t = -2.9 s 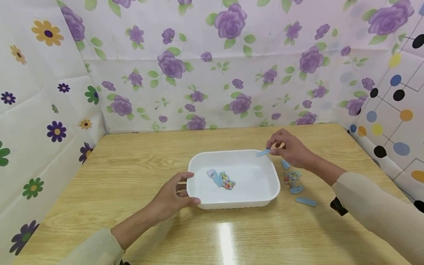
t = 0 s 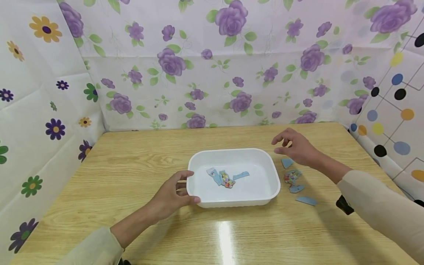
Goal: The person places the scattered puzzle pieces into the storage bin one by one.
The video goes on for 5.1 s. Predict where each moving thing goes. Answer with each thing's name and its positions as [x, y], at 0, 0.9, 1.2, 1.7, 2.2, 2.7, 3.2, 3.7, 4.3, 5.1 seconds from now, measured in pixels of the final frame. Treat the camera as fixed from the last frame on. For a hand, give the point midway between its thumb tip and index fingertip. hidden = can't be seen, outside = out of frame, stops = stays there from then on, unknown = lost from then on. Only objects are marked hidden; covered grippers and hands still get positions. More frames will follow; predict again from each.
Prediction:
blue triangular puzzle piece: [287, 163] [287, 163] [287, 163] [287, 163] [287, 163] [287, 163] [289, 155] [284, 147] [266, 153] [254, 170]
right hand: [270, 147] [283, 154] [283, 155] [280, 160] [280, 161] [280, 161] [282, 152] [277, 145] [260, 152] [247, 169]

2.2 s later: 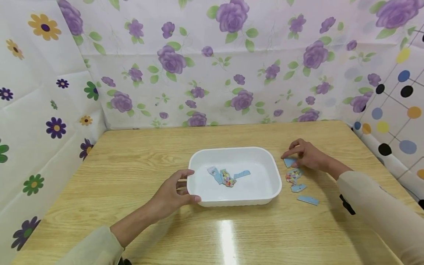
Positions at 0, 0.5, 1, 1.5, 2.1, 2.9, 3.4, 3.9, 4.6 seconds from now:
blue triangular puzzle piece: [289, 162] [289, 162] [291, 153] [286, 146] [268, 152] [255, 169] [253, 177] stops
right hand: [282, 160] [282, 160] [284, 151] [279, 144] [262, 151] [248, 168] [248, 172] [248, 168] [264, 155]

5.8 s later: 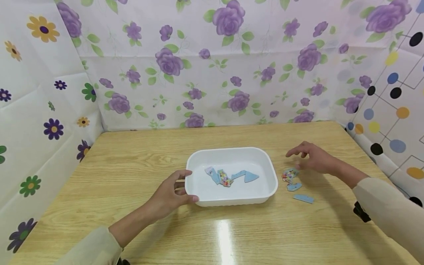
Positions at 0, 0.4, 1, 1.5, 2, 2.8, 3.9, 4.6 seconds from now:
multicolored puzzle piece: [290, 175] [290, 175] [289, 174] [289, 175] [290, 175] [291, 159] [243, 167] [219, 191]
right hand: [286, 160] [288, 166] [289, 168] [290, 169] [290, 169] [292, 154] [247, 161] [220, 186]

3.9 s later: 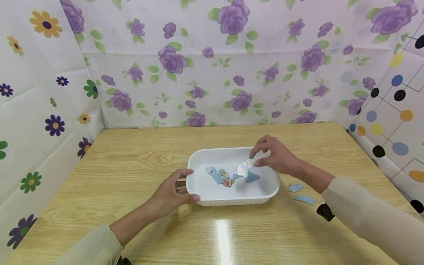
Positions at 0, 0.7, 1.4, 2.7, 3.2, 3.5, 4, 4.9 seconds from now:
multicolored puzzle piece: [246, 167] [221, 191] stops
right hand: [249, 161] [222, 185] [226, 181] [257, 161] [273, 160] [285, 164] [292, 174] [293, 186]

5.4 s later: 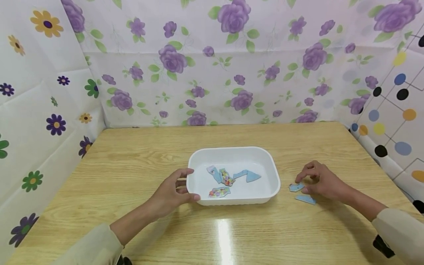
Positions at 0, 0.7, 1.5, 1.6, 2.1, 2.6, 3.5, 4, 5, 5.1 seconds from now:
small irregular blue puzzle piece: [296, 188] [296, 187] [296, 186] [296, 186] [300, 174] [294, 162] [258, 171] [243, 182] [237, 194] [237, 194]
right hand: [294, 185] [293, 185] [295, 185] [296, 185] [299, 174] [294, 162] [260, 170] [243, 180] [249, 178] [252, 177]

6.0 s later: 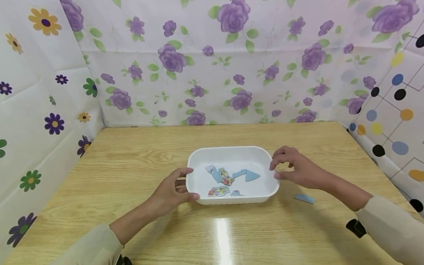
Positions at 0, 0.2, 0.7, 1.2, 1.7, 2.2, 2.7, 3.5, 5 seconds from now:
long blue strip puzzle piece: [304, 198] [304, 198] [304, 198] [304, 198] [304, 198] [301, 198] [298, 196] [299, 179] [259, 172]
right hand: [269, 172] [274, 171] [287, 176] [294, 188] [300, 197] [300, 197] [297, 195] [300, 178] [262, 172]

